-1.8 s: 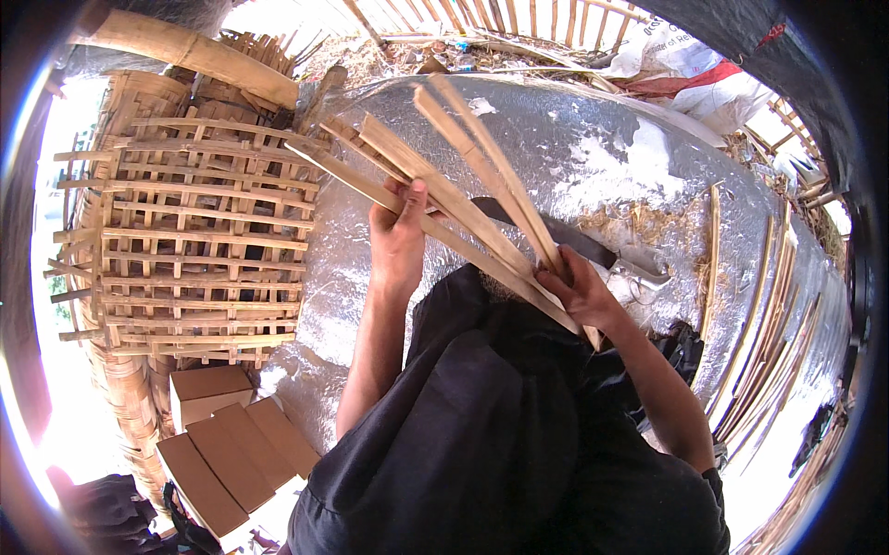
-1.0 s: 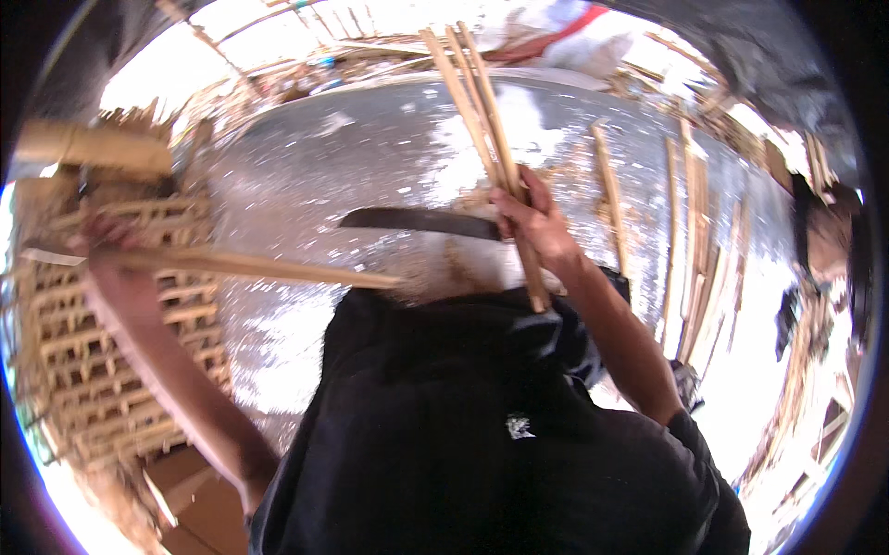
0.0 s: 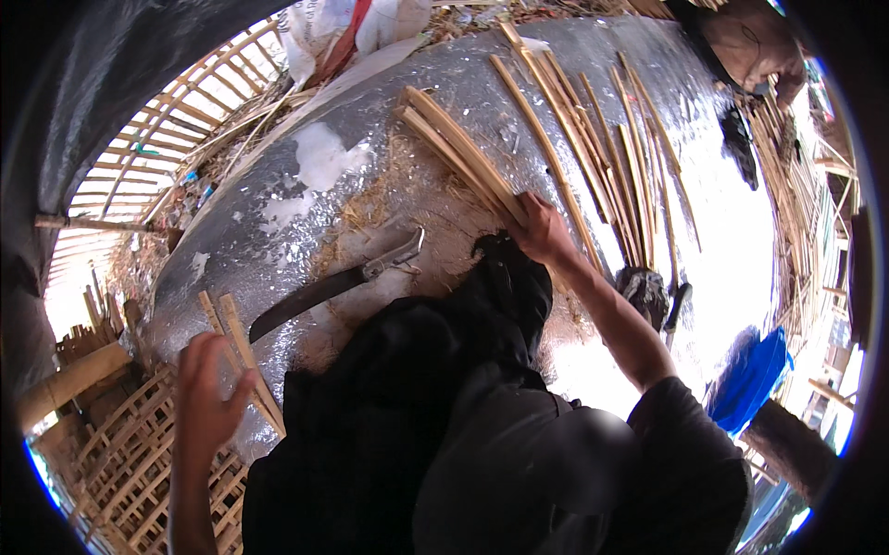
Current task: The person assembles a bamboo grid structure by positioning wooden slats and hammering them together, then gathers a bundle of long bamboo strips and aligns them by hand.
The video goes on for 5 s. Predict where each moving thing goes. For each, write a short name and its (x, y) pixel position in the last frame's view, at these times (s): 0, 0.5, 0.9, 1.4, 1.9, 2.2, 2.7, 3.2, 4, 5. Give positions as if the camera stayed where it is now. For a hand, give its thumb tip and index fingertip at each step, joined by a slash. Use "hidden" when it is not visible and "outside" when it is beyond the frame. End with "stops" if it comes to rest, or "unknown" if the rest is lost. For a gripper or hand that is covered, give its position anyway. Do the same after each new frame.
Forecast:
bundle of bamboo slats: (489, 183) (486, 184) (509, 215) (447, 267) (459, 218) (465, 229) (440, 183) (468, 221) (489, 239) (470, 258)
wide bamboo slat: (567, 132) (567, 132) (567, 132) (572, 129) (519, 184) (484, 221) (470, 191) (468, 213) hidden hidden
left hand: (248, 370)/(219, 336) (548, 326)/(527, 312) (505, 276)/(500, 271) (453, 254)/(454, 252) (471, 200)/(474, 202) (480, 211)/(479, 211) (444, 158)/(444, 160) (468, 188)/(475, 198) (461, 217)/(493, 223) (476, 246)/(488, 249)
right hand: (509, 219)/(519, 203) (504, 227)/(518, 212) (515, 253)/(520, 242) (594, 188)/(597, 176) (567, 262)/(559, 258) (559, 295)/(554, 299) (524, 227)/(516, 214) (525, 291)/(524, 249) (538, 316)/(522, 283) (659, 106)/(652, 97)

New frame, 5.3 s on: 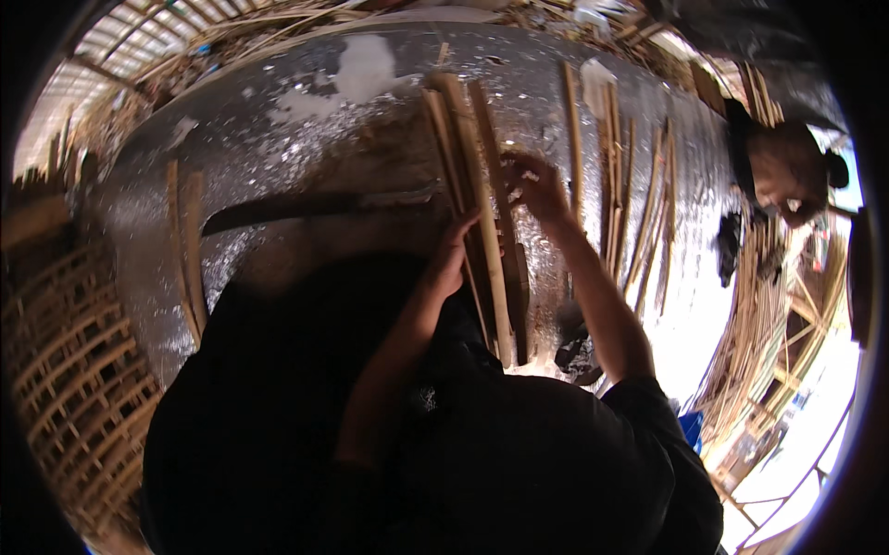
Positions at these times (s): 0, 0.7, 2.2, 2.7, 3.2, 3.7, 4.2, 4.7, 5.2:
bundle of bamboo slats: (475, 222) (485, 162) (475, 219) (482, 234) (494, 226) (510, 228) (503, 230) (502, 223) (506, 212)
left hand: (475, 210)/(491, 217) (506, 132)/(504, 132) (487, 230)/(496, 231) (464, 237)/(481, 236) (488, 228)/(513, 231) (499, 243)/(497, 242) (488, 243)/(465, 227) (486, 244)/(451, 216) (178, 191)/(155, 193)
right hand: (521, 165)/(514, 155) (495, 89)/(495, 79) (491, 283)/(504, 259) (500, 278)/(514, 260) (513, 290)/(526, 253) (518, 278)/(526, 260) (511, 283)/(515, 267) (504, 283)/(523, 254) (479, 279)/(535, 233)

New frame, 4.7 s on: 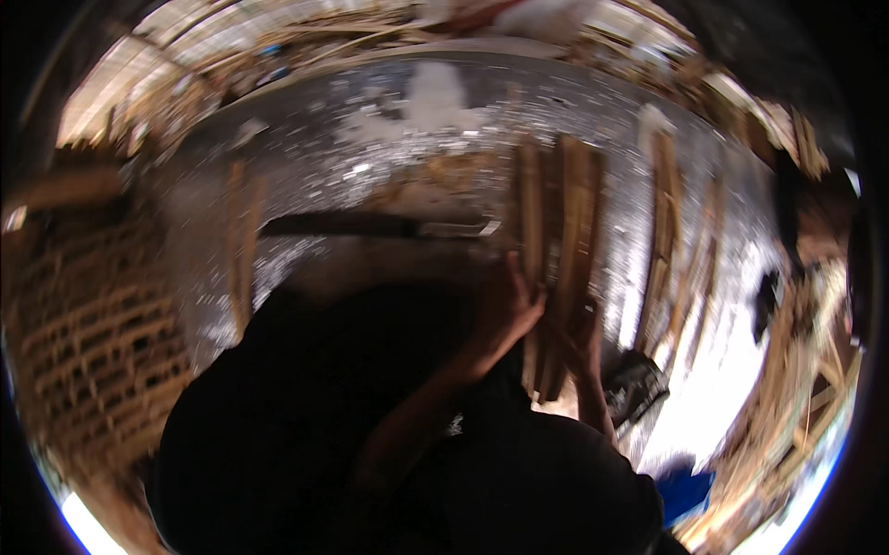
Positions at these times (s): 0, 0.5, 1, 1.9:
pair of flat bamboo slats: (244, 243) (244, 243) (231, 242) (129, 141)
bundle of bamboo slats: (556, 264) (561, 253) (565, 254) (576, 257)
left hand: (538, 282)/(509, 250) (246, 180)/(222, 177) (240, 256)/(226, 240) (112, 62)/(100, 56)
right hand: (548, 322)/(571, 297) (526, 315)/(586, 278) (538, 328)/(591, 276) (550, 287)/(607, 247)

